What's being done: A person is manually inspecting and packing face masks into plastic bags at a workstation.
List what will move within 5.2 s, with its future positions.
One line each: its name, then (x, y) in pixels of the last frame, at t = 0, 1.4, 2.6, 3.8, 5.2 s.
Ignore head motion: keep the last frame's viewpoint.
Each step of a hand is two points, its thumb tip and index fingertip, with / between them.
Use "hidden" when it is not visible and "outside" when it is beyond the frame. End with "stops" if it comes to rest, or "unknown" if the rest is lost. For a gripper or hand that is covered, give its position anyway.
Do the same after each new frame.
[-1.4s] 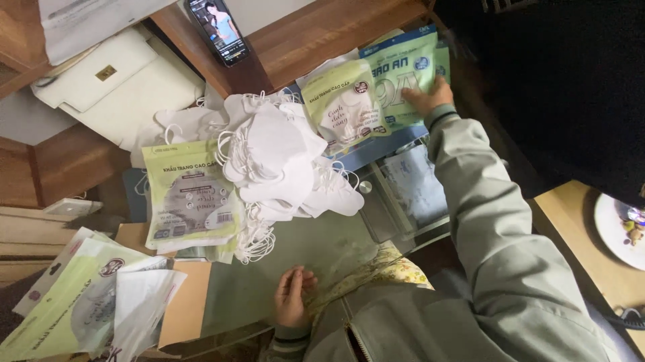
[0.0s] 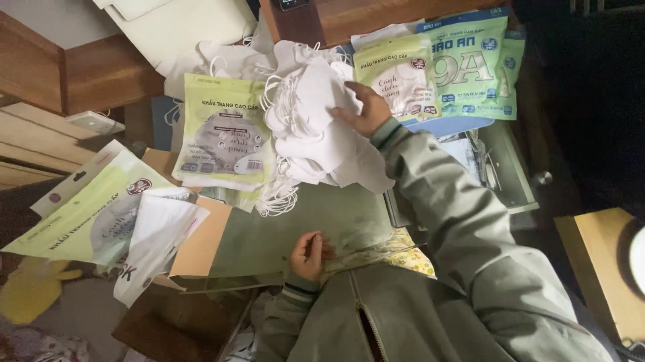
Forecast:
small bunch of white masks: (321, 111) (340, 223) (336, 196) stops
stack of white folded masks: hidden hidden (337, 242) (285, 247) (324, 251)
white folded mask: hidden hidden hidden (344, 236) (340, 263)
left hand: (318, 236)/(320, 234) (283, 237)/(284, 231) (321, 227)/(318, 219) (266, 250)/(262, 245) (306, 242)/(304, 237)
right hand: (334, 111)/(344, 83) (347, 209)/(354, 188) (346, 219)/(347, 211) (349, 218)/(350, 213) (337, 241)/(333, 238)

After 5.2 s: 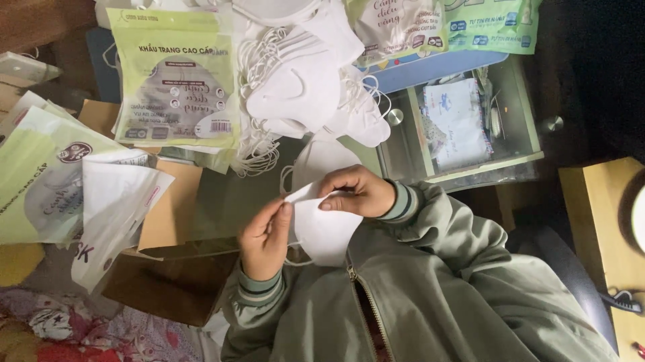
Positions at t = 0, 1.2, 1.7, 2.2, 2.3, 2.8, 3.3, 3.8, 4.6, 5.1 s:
stack of white folded masks: (307, 216) (259, 214) (260, 204) (315, 215) (316, 215) (315, 218) (261, 212) (259, 205) (310, 218) (313, 216)
white folded mask: hidden (325, 181) (326, 197) (320, 217) (321, 217) (317, 220) hidden hidden hidden hidden
white folded mask: hidden hidden hidden hidden hidden hidden (324, 181) (326, 200) (313, 220) (314, 218)
left hand: (287, 207)/(285, 201) (233, 223)/(228, 216) (243, 215)/(239, 209) (297, 209)/(298, 201) (299, 208)/(301, 201) (303, 215)/(300, 207) (231, 224)/(225, 218) (244, 218)/(237, 215) (291, 215)/(290, 205) (297, 217)/(289, 208)
right hand: (322, 206)/(318, 203) (327, 167)/(333, 136) (336, 174)/(334, 171) (323, 200)/(321, 196) (324, 198)/(321, 195) (319, 199)/(319, 183) (330, 170)/(336, 139) (335, 190)/(331, 188) (311, 197)/(310, 193) (312, 205)/(307, 195)

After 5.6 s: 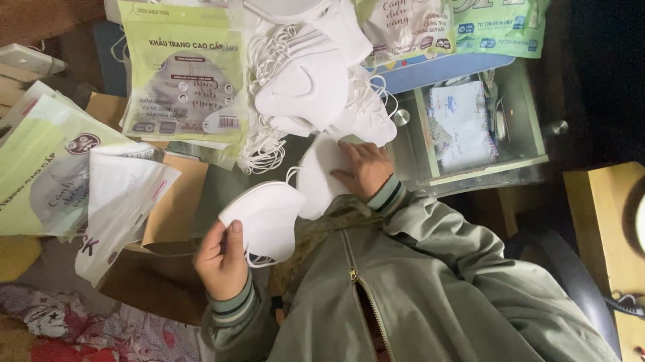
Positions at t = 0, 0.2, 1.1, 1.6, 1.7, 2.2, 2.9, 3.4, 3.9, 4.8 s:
stack of white folded masks: (265, 217) (265, 213) (277, 197) (310, 219) (310, 219) (309, 219) (266, 226) (257, 214) (293, 203) (316, 221)
white folded mask: (322, 176) (323, 175) (337, 244) (315, 221) (315, 221) (310, 220) hidden hidden hidden hidden
white folded mask: hidden hidden hidden hidden hidden hidden (322, 176) (331, 175) (315, 227) (318, 225)
left hand: (236, 226)/(229, 217) (238, 221)/(206, 204) (261, 204)/(254, 198) (284, 209)/(283, 200) (285, 210)/(284, 200) (292, 217)/(288, 205) (238, 221)/(234, 212) (235, 219)/(228, 210) (277, 207)/(275, 198) (294, 210)/(293, 199)
right hand: (332, 171)/(341, 141) (333, 171)/(339, 140) (337, 220)/(333, 219) (312, 194)/(310, 191) (311, 194)/(310, 191) (310, 202)/(308, 188) (333, 173)/(339, 140) (352, 158)/(354, 152) (316, 194)/(314, 191) (311, 193)/(311, 185)

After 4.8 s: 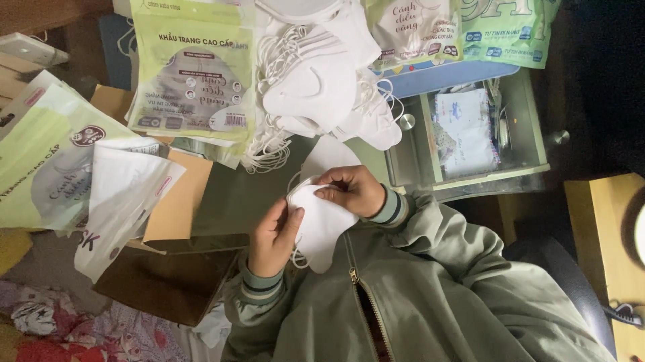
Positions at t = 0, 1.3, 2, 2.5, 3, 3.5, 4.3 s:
stack of white folded masks: (319, 221) (268, 223) (324, 230) (329, 233) (275, 228) (275, 228) (282, 226)
white folded mask: hidden (332, 174) (329, 232) (330, 237) hidden hidden hidden
white folded mask: hidden hidden hidden hidden (330, 172) (330, 172) (336, 147)
left hand: (298, 209)/(296, 198) (235, 216)/(229, 209) (291, 217)/(287, 208) (303, 222)/(294, 212) (248, 228)/(236, 216) (248, 228)/(238, 218) (256, 222)/(249, 213)
right hand: (315, 193)/(315, 185) (346, 165)/(351, 152) (334, 214)/(337, 211) (339, 203)/(342, 200) (343, 171)/(349, 140) (345, 169)/(348, 139) (358, 154)/(357, 150)

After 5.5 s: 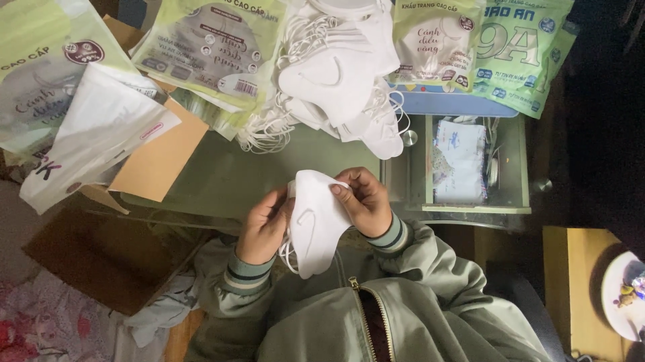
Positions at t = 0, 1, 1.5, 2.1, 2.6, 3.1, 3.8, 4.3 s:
stack of white folded masks: (314, 221) (298, 206) (315, 221) (315, 221) (302, 191) (315, 190) (301, 195) (296, 183)
white folded mask: (319, 221) (339, 203) (317, 223) hidden hidden hidden hidden hidden
left hand: (293, 197)/(300, 187) (276, 196)/(277, 185) (292, 200)/(287, 185) (279, 194)/(277, 178) (262, 191)/(260, 189) (281, 193)/(274, 187) (296, 188)/(291, 170) (276, 176)/(286, 163)
right hand: (337, 184)/(340, 179) (374, 175)/(376, 173) (329, 186)/(329, 180) (341, 215)/(328, 186) (330, 199)/(329, 179) (327, 198)/(326, 179) (323, 189)/(314, 163) (334, 180)/(321, 164)

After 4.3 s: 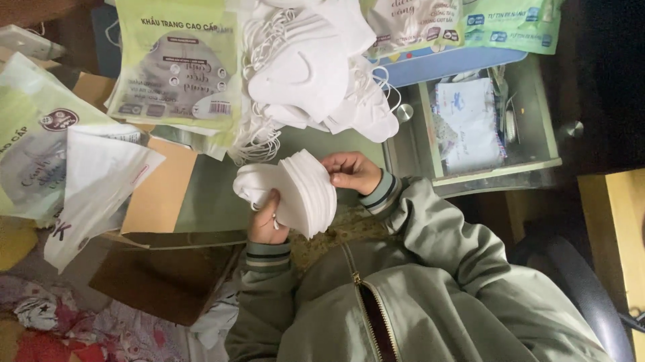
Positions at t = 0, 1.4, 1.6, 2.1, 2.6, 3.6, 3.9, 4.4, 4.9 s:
left hand: (271, 189)/(277, 174) (270, 191)/(274, 175) (270, 191)/(277, 175) (270, 191)/(277, 174) (271, 191)/(278, 176) (272, 191)/(284, 174) (271, 191)/(285, 173) (273, 189)/(288, 175) (274, 188)/(291, 177)
right hand: (329, 180)/(315, 165) (327, 177)/(313, 164) (326, 183)/(312, 163) (327, 182)/(315, 154) (326, 184)/(313, 157) (328, 178)/(316, 163) (327, 175)/(315, 153) stops

